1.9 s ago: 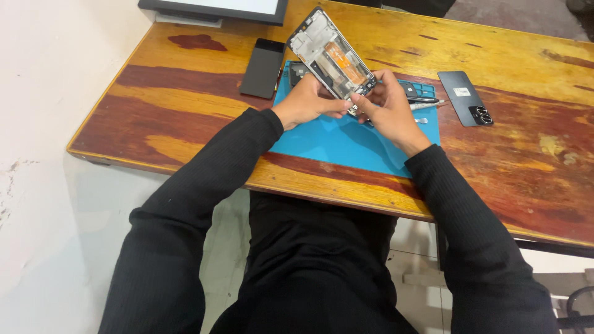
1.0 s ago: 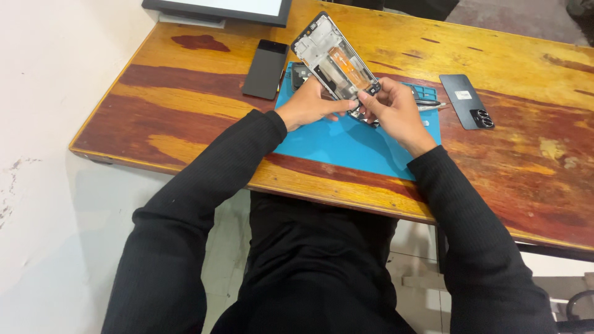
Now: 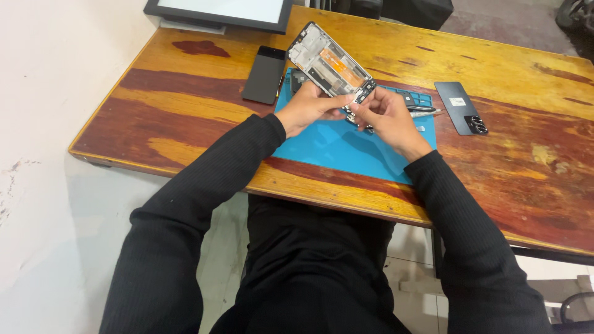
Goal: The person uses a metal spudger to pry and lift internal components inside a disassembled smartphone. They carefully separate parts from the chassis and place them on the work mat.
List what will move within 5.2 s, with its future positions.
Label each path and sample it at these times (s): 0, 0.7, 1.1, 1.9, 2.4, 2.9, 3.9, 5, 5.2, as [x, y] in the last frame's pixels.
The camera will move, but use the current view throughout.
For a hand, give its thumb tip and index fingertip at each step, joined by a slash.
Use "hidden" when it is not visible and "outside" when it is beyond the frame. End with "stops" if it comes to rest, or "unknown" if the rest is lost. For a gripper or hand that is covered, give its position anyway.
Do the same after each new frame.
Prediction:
open smartphone chassis with orange flex cable: [330, 65] [333, 69] [331, 69] [333, 67] [333, 68] [332, 68] [316, 51] [330, 67] [331, 65]
small black cleaning brush: [416, 109] [416, 109] [416, 109] [416, 109] [416, 109] [416, 109] [405, 103] [374, 94] [374, 95]
left hand: [349, 99]/[349, 91] [348, 108]/[349, 91] [348, 107]/[348, 86] [349, 114]/[352, 88] [348, 107]/[349, 84] [350, 112]/[351, 87] [340, 80]/[342, 70] [349, 98]/[355, 90] [350, 105]/[354, 90]
right hand: [353, 106]/[357, 107] [364, 97]/[361, 110] [363, 95]/[357, 108] [353, 110]/[354, 94] [357, 103]/[353, 100] [360, 102]/[354, 98] [396, 108]/[397, 103] [358, 100]/[363, 107] [361, 103]/[360, 105]

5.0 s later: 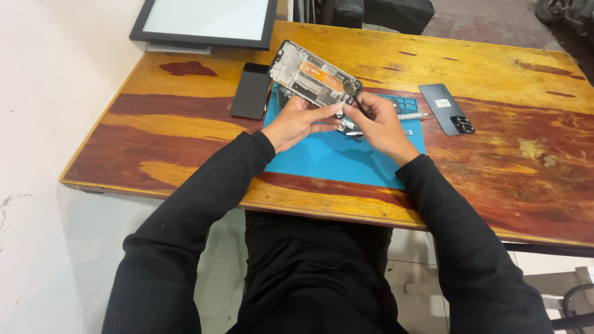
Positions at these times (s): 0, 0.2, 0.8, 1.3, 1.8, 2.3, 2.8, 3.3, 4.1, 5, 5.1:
open smartphone chassis with orange flex cable: [314, 78] [315, 77] [314, 78] [313, 80] [290, 66] [284, 71] [307, 78] [309, 83] [299, 78] [315, 101] [313, 102]
small black cleaning brush: [358, 102] [358, 103] [360, 97] [357, 97] [343, 98] [365, 111] [359, 98] [352, 105] [351, 110] [344, 139] [350, 140]
left hand: [335, 108]/[340, 99] [336, 114]/[340, 99] [339, 118]/[340, 100] [339, 113]/[340, 102] [319, 88]/[319, 84] [320, 89]/[318, 87] [333, 103]/[333, 100] [339, 108]/[338, 102] [325, 102]/[323, 91] [315, 139]/[313, 130] [314, 138]/[312, 129]
right hand: [344, 109]/[349, 115] [347, 111]/[346, 113] [351, 104]/[351, 120] [351, 104]/[349, 119] [348, 104]/[344, 112] [350, 111]/[346, 109] [348, 112]/[348, 117] [341, 118]/[342, 124] [357, 115]/[354, 126] [358, 141]/[369, 138] [363, 141]/[372, 136]

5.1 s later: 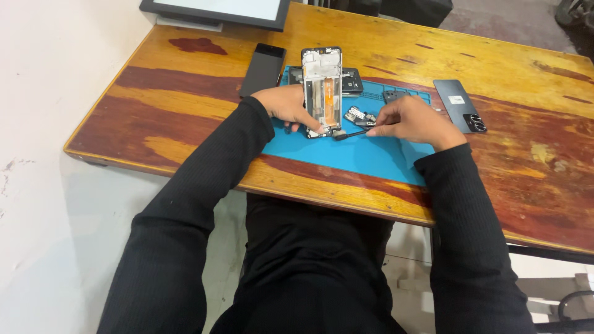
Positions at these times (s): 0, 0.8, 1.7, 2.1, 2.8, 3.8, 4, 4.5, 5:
right hand: [370, 136]/[380, 131] [370, 142]/[376, 139] [364, 137]/[379, 136] [372, 141]/[385, 143] [369, 135]/[385, 138] [368, 144]/[382, 147] [371, 131]/[389, 133] [373, 135]/[392, 136] [360, 137]/[378, 140]

